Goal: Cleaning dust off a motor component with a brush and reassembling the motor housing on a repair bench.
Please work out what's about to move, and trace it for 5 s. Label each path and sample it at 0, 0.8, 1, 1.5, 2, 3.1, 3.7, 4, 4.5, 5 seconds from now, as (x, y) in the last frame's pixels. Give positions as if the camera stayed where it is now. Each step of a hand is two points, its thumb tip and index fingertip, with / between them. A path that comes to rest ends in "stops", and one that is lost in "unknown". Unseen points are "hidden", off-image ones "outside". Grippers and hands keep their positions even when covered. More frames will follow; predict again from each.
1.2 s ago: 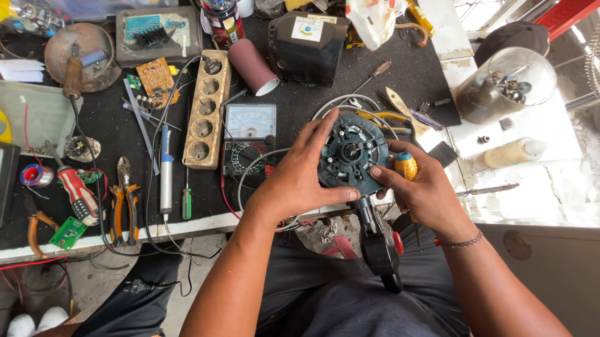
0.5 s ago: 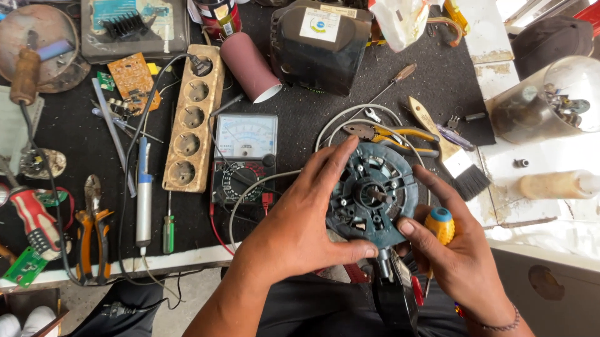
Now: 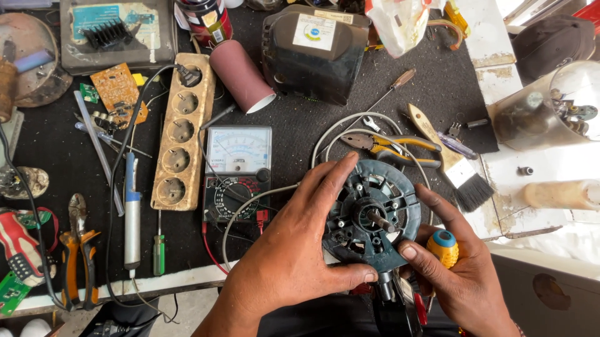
yellow screwdriver with blue cap: (442, 251) (441, 251) (441, 250) (461, 235) (593, 199) (479, 179) (449, 217) (430, 215) (418, 246) (422, 202)
left hand: (370, 275)/(354, 154) (373, 271)/(357, 152) (377, 262)/(356, 154) stops
right hand: (406, 249)/(417, 189) (406, 248)/(419, 189) (405, 248)/(419, 188) (439, 240)/(447, 182) (552, 194)/outside (449, 175)/(540, 142) (426, 228)/(451, 151) (393, 220)/(421, 140) (373, 245)/(375, 172) (384, 217)/(407, 120)

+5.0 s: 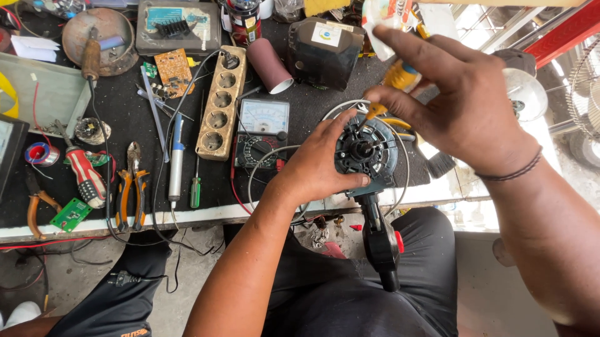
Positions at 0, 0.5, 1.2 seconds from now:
right hand: (375, 99)/(386, 33) (374, 102)/(374, 37) (372, 101)/(370, 42)

